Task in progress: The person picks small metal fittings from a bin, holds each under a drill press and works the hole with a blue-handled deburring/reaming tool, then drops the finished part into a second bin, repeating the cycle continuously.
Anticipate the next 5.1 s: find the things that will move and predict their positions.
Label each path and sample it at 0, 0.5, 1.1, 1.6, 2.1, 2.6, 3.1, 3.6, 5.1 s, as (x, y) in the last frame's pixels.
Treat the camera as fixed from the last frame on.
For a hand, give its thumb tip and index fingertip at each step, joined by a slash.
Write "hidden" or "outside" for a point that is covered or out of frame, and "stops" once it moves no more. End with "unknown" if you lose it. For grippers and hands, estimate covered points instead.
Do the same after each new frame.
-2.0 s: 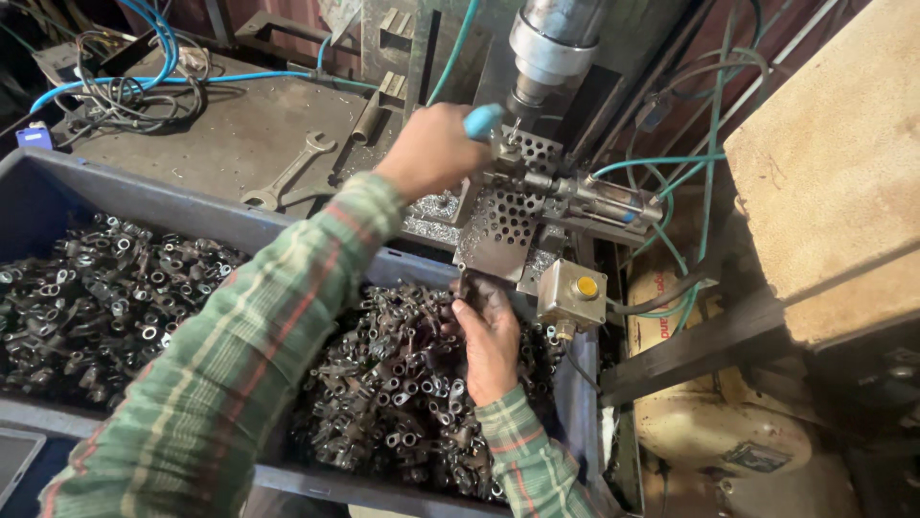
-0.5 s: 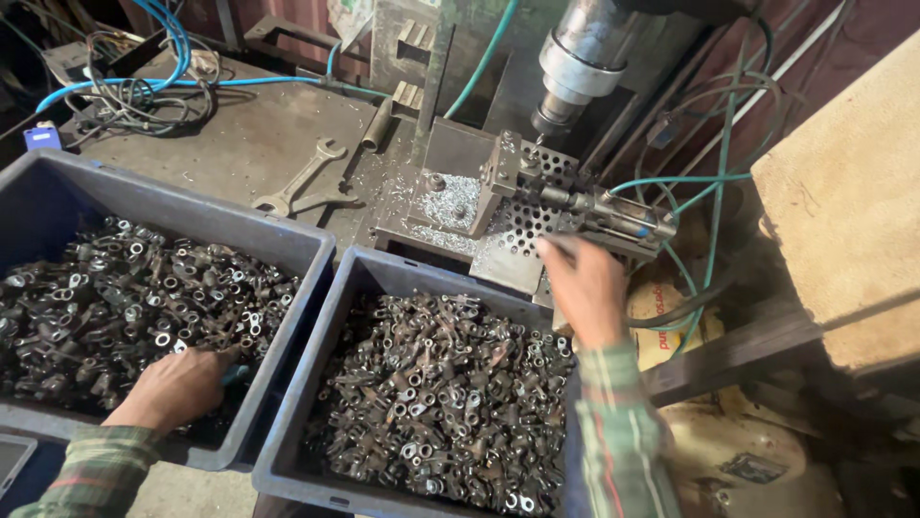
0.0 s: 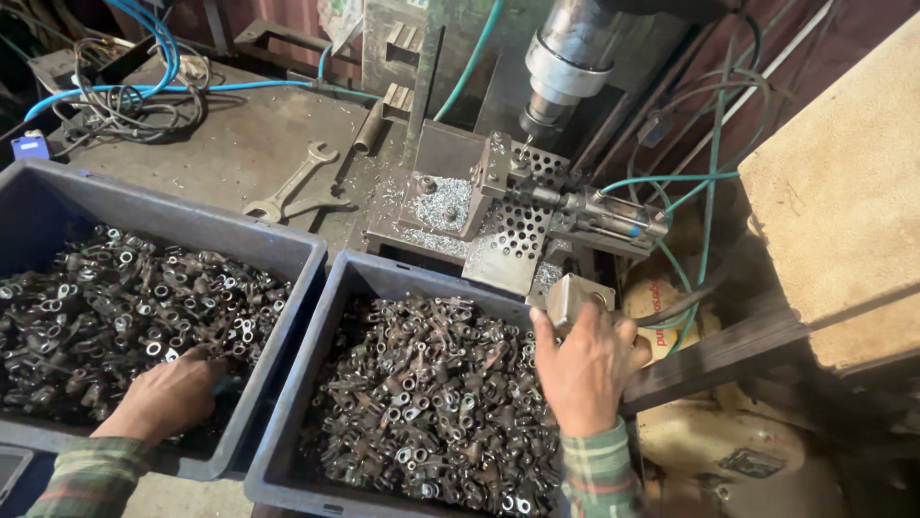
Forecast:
blue-handled deburring tool: (224, 383) (199, 341) (358, 324) (405, 346) (394, 339) (395, 341) (395, 341) (395, 342) (394, 333)
small metal fitting: hidden hidden (412, 324) (441, 343) (455, 343) stops
left hand: (206, 388)/(221, 376) (225, 348)/(201, 349) (401, 338)/(401, 317) (418, 354)/(425, 327) (418, 334)/(408, 315) (415, 346)/(407, 326) (418, 342)/(406, 330) (419, 342)/(407, 330) (422, 335)/(409, 325)
right hand: (538, 315)/(581, 318) (480, 319)/(504, 301) (431, 355)/(432, 323) (444, 352)/(441, 309) (450, 355)/(448, 321) (446, 354)/(447, 326) (454, 354)/(447, 325) (452, 351)/(448, 327) (450, 347)/(452, 328)

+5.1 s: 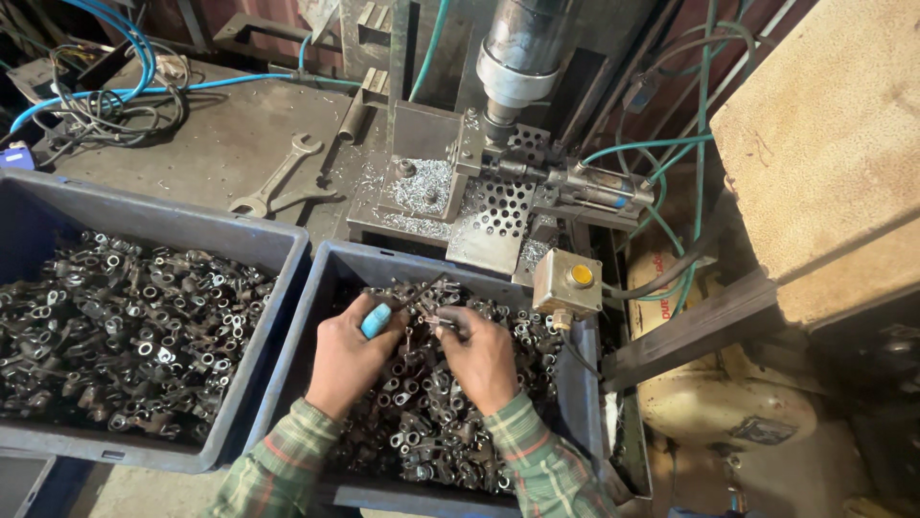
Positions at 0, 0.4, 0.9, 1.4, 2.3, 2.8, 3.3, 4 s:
blue-handled deburring tool: (378, 318) (404, 234) (511, 143) (354, 153) (233, 370) (235, 370) (236, 368) (236, 355)
small metal fitting: (440, 319) (446, 326) (458, 317) (488, 251) (485, 205) (490, 168) stops
left hand: (405, 318)/(393, 309) (428, 236)/(406, 226) (488, 157)/(484, 146) (382, 174)/(371, 168) (211, 376)/(233, 351) (217, 370)/(236, 351) (221, 377)/(233, 356) (217, 379)/(228, 353)
right hand: (438, 329)/(439, 310) (437, 332)/(439, 310) (452, 323)/(452, 305) (512, 265)/(513, 245) (490, 185)/(492, 172) (519, 291)/(570, 244) (413, 309)/(432, 270) (397, 322)/(449, 285)

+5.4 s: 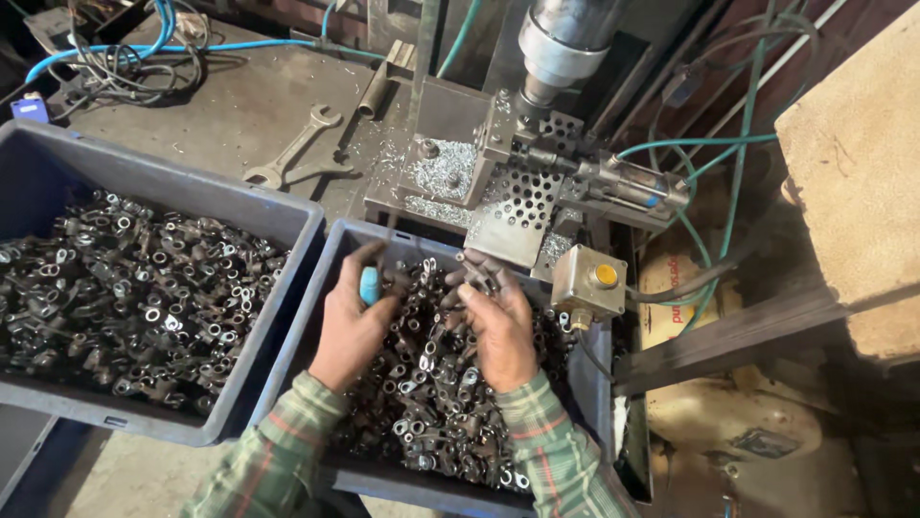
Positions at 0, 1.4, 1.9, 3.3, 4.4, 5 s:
blue-handled deburring tool: (371, 283) (384, 293) (380, 285) (493, 155) (331, 147) (246, 310)
left hand: (393, 294)/(381, 246) (412, 296)/(403, 280) (411, 287)/(401, 280) (508, 170)/(474, 156) (365, 169)/(359, 159) (229, 308)/(252, 279)
right hand: (468, 288)/(466, 253) (458, 306)/(454, 283) (458, 307)/(459, 289) (455, 307)/(457, 293) (459, 298)/(460, 286) (543, 166)/(544, 154)

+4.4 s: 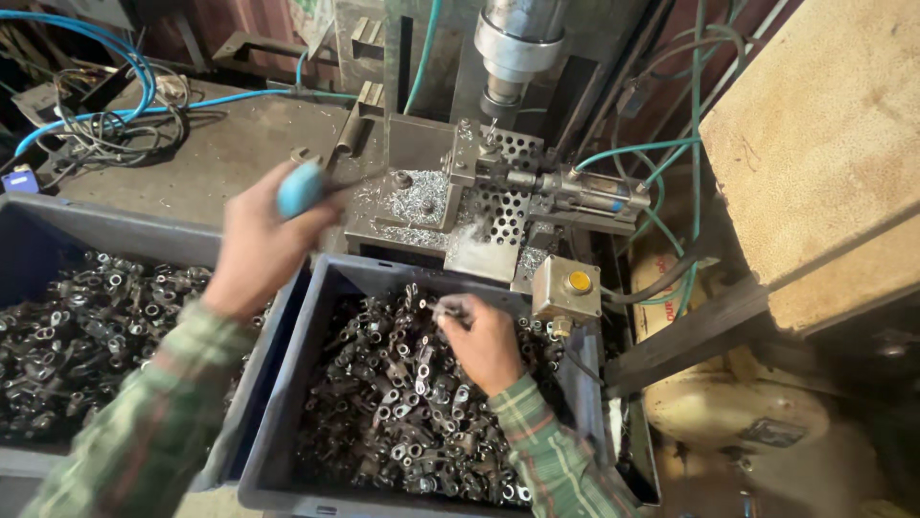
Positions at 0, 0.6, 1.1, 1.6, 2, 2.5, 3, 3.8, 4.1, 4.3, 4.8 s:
blue-handled deburring tool: (303, 189) (239, 351) (244, 350) (246, 352) (231, 328) (242, 255) (405, 294) (368, 278) (346, 224) (373, 233) (362, 235)
small metal fitting: hidden hidden hidden hidden hidden (302, 261) (433, 299) (427, 308) (415, 316) (416, 317) (407, 315)
left hand: (337, 205)/(331, 196) (223, 351)/(242, 320) (224, 358)/(243, 328) (224, 370)/(240, 332) (238, 346)/(223, 324) (293, 255)/(292, 250) (428, 303)/(420, 285) (386, 265)/(364, 226) (371, 208)/(349, 186) (391, 223)/(361, 194) (385, 222)/(365, 209)
right hand: (444, 318)/(443, 305) (506, 185)/(507, 173) (486, 157)/(481, 159) (522, 294)/(554, 249) (524, 272)/(592, 225) (414, 301)/(415, 277) (446, 286)/(429, 282) (425, 321)/(421, 292) (414, 321)/(416, 297) (411, 325)/(413, 303) (407, 327)/(408, 307)

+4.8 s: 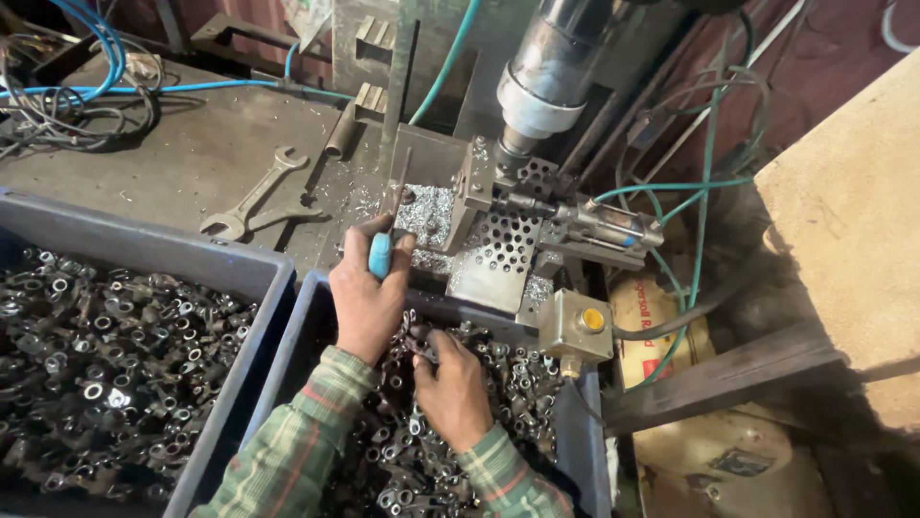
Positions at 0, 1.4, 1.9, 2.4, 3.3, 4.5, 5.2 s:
blue-handled deburring tool: (381, 253) (368, 247) (496, 200) (525, 174) (400, 178) (188, 372) (190, 370)
small metal fitting: (420, 342) (415, 346) (412, 350) (412, 346) (424, 347) (523, 213) (503, 210)
left hand: (409, 241)/(386, 224) (409, 227)/(394, 227) (505, 214)/(482, 200) (519, 199)/(519, 162) (444, 204)/(434, 199) (187, 377)/(201, 342) (187, 375)/(202, 340)
right hand: (419, 356)/(421, 333) (411, 361)/(414, 332) (408, 361)/(415, 333) (417, 363)/(414, 335) (419, 350)/(427, 333) (530, 205)/(541, 198) (513, 191)/(522, 193)

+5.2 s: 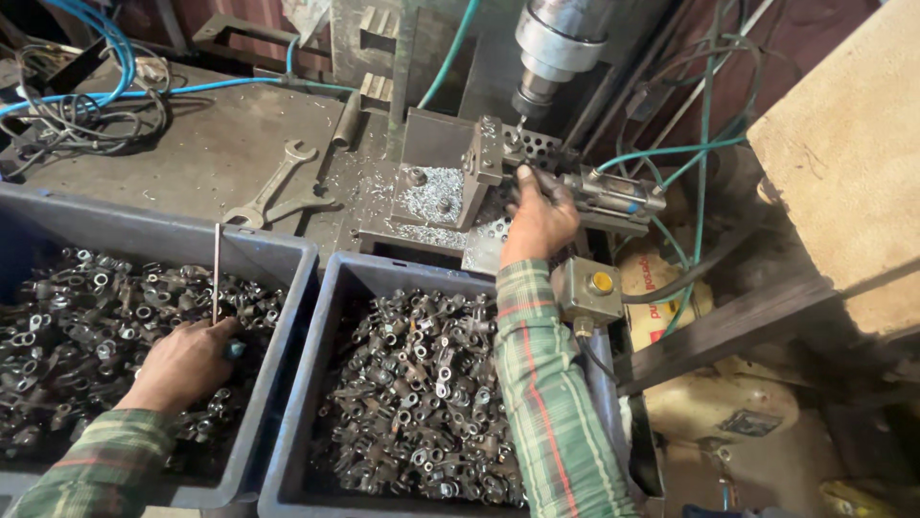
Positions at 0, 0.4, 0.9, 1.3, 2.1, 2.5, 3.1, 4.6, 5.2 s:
blue-handled deburring tool: (233, 347) (229, 348) (233, 348) (235, 349) (220, 337) (325, 278) (386, 270) hidden hidden
small metal fitting: hidden hidden hidden hidden hidden (362, 269) (463, 297) (439, 317) (444, 309)
left hand: (230, 351)/(241, 319) (226, 354)/(243, 328) (227, 355)/(252, 317) (231, 359)/(254, 315) (247, 353)/(231, 320) (366, 290)/(344, 258) (418, 278)/(388, 204) unknown
right hand: (526, 160)/(535, 161) (528, 162)/(538, 163) (522, 165)/(516, 168) (510, 239)/(504, 225) (458, 305)/(466, 286) (419, 321)/(413, 294) (473, 285)/(470, 286) (434, 319)/(427, 304) (447, 313)/(441, 298)

